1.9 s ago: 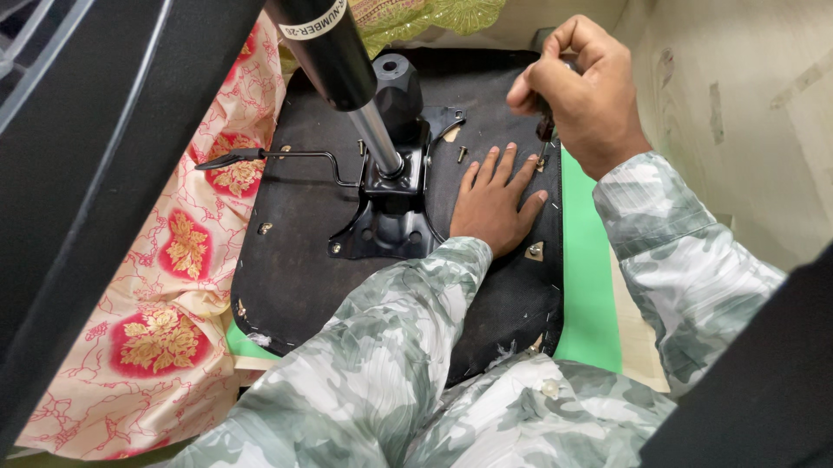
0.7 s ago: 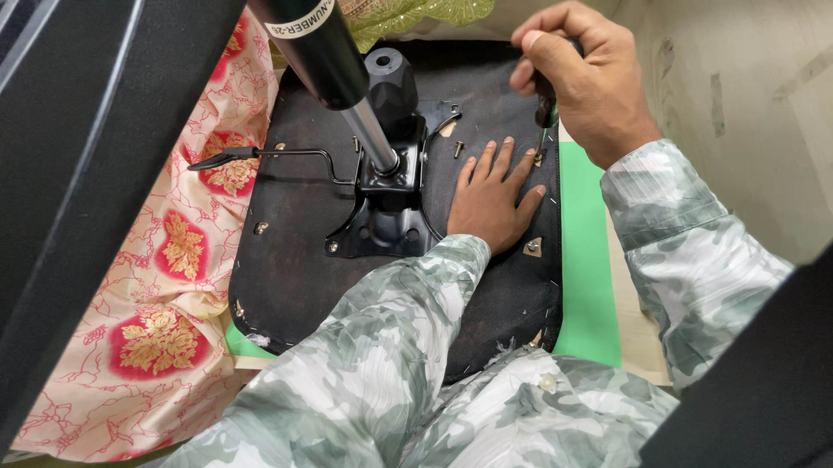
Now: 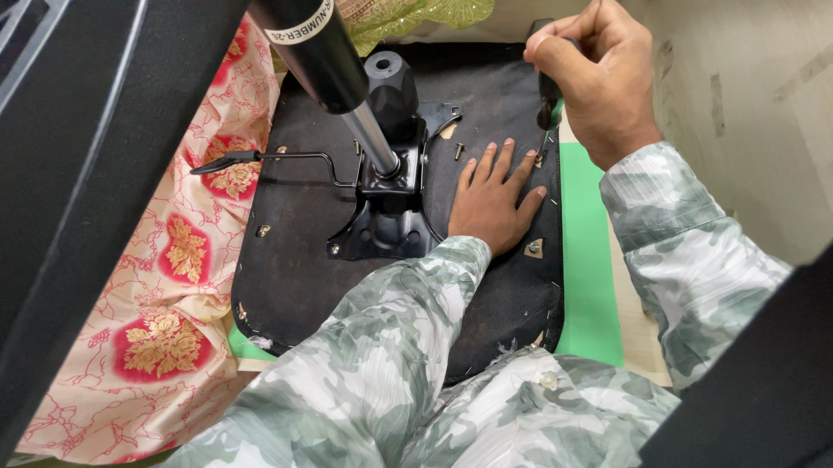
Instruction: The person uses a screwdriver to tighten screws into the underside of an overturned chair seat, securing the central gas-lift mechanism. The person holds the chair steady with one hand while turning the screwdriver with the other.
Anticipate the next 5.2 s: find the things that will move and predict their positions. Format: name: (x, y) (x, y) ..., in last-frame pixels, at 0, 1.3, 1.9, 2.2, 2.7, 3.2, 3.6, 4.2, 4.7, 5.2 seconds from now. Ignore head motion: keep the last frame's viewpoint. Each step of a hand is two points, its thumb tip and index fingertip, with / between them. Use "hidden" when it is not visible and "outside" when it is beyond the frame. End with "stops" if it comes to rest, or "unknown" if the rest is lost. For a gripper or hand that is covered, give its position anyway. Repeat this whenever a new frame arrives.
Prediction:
black-handled screwdriver: (548, 101) (545, 121) (540, 106) (549, 93) (556, 110) (552, 99) (533, 107) (546, 115) (519, 116) (563, 102)
left hand: (542, 191)/(532, 149) (553, 202)/(529, 151) stops
right hand: (541, 36)/(557, 38) (539, 60)/(540, 70) (534, 36)/(534, 72) (560, 21)/(541, 42) (555, 56)/(553, 59) (560, 9)/(547, 42) (516, 50)/(533, 59) (519, 40)/(530, 86) (496, 66)/(509, 75) (552, 24)/(552, 61)

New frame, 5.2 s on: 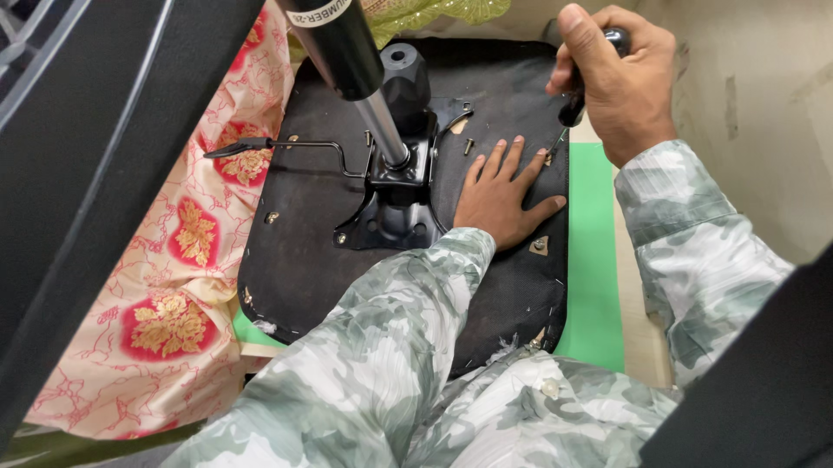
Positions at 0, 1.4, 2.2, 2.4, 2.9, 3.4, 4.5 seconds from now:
black-handled screwdriver: (575, 97) (565, 83) (563, 100) (553, 107) (554, 92) (570, 103) (561, 99)
right hand: (568, 18)/(566, 56) outside/(562, 24) (569, 53)/(564, 48) (544, 36)/(530, 64) (569, 26)/(542, 50) (571, 37)/(554, 49) (565, 30)/(562, 52)

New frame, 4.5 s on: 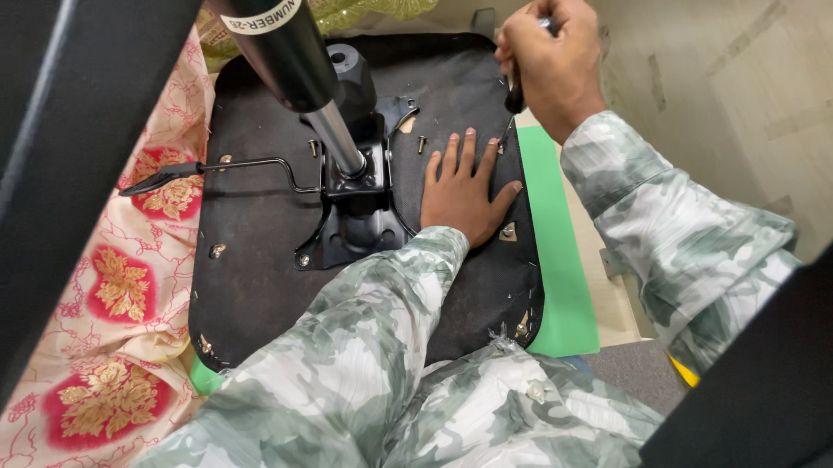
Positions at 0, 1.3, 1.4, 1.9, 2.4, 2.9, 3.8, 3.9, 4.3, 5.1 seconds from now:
black-handled screwdriver: (515, 88) (525, 81) (515, 89) (492, 102) (517, 83) (523, 79) (495, 83) (493, 91) (522, 83) (506, 83)
right hand: (511, 18)/(511, 41) outside/(519, 37) outside/(512, 44) (477, 46)/(467, 60) (510, 15)/(504, 48) (560, 0)/(534, 29) (496, 8)/(478, 47) (490, 23)/(476, 48) (530, 5)/(508, 31) (502, 10)/(503, 40)

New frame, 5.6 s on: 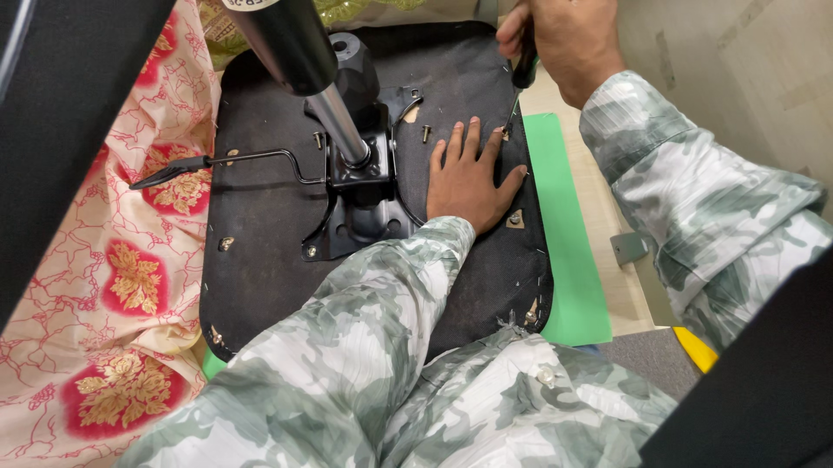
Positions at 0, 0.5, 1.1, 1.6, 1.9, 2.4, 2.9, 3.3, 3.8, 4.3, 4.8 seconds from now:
right hand: outside/(515, 22) outside/(506, 17) outside/(511, 13) (523, 1)/(517, 13) outside/(491, 3) outside/(521, 11) unknown

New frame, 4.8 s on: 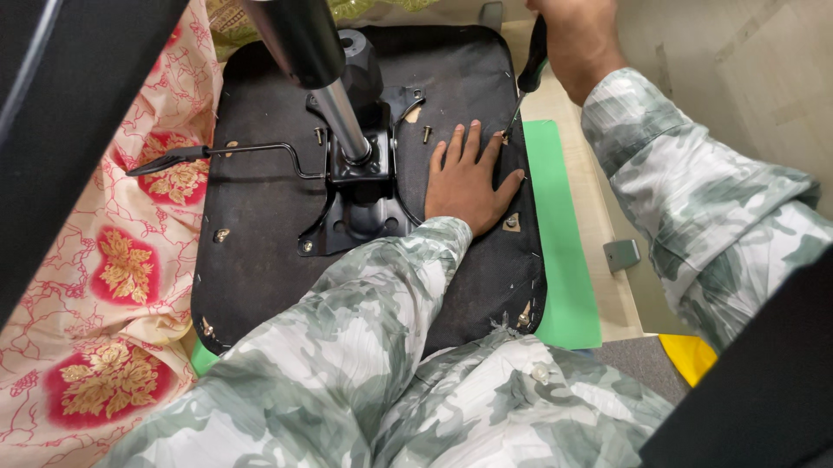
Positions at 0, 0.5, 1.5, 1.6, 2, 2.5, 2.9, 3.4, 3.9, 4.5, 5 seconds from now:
black-handled screwdriver: (532, 69) (525, 68) (540, 69) (536, 69) (507, 73) (531, 66) (521, 61) (532, 63) (529, 66) (517, 70) (522, 75)
left hand: (519, 174)/(496, 130) (520, 173)/(497, 130) (520, 174)/(497, 131) (520, 173)/(498, 129) (519, 173)/(497, 129) (519, 173)/(498, 130) (452, 125)/(438, 108) (485, 154)/(459, 118) (503, 167)/(498, 128) stops
right hand: outside/(538, 4) outside/(521, 17) outside/(542, 6) outside/(537, 8) (500, 3)/(491, 23) outside/(530, 13) outside/(512, 4) outside outside/(503, 9) outside/(509, 28) (516, 8)/(515, 12)

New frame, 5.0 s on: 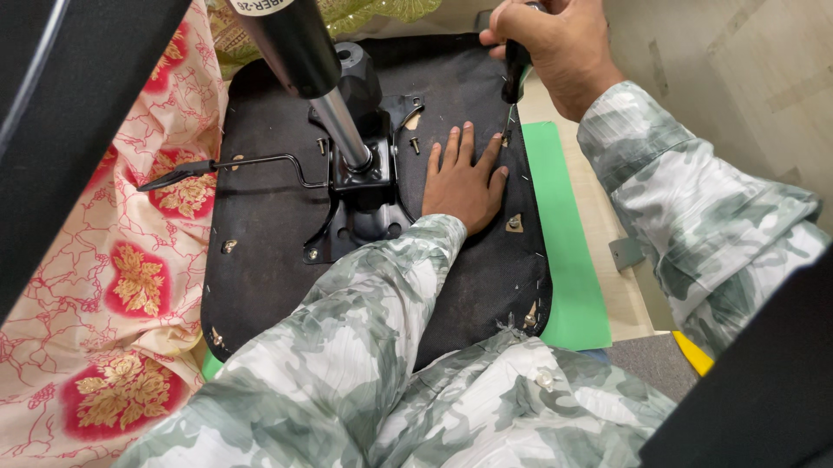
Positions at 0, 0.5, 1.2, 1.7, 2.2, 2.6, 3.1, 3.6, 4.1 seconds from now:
black-handled screwdriver: (514, 78) (507, 70) (516, 72) (516, 69) (513, 71) (510, 74) (498, 70) (516, 74) (509, 82)
right hand: (506, 14)/(505, 18) outside/(494, 11) (506, 6)/(495, 17) outside/(505, 5) (500, 2)/(509, 14) outside/(486, 22) outside/(478, 22) (508, 4)/(509, 17) (498, 9)/(488, 44)

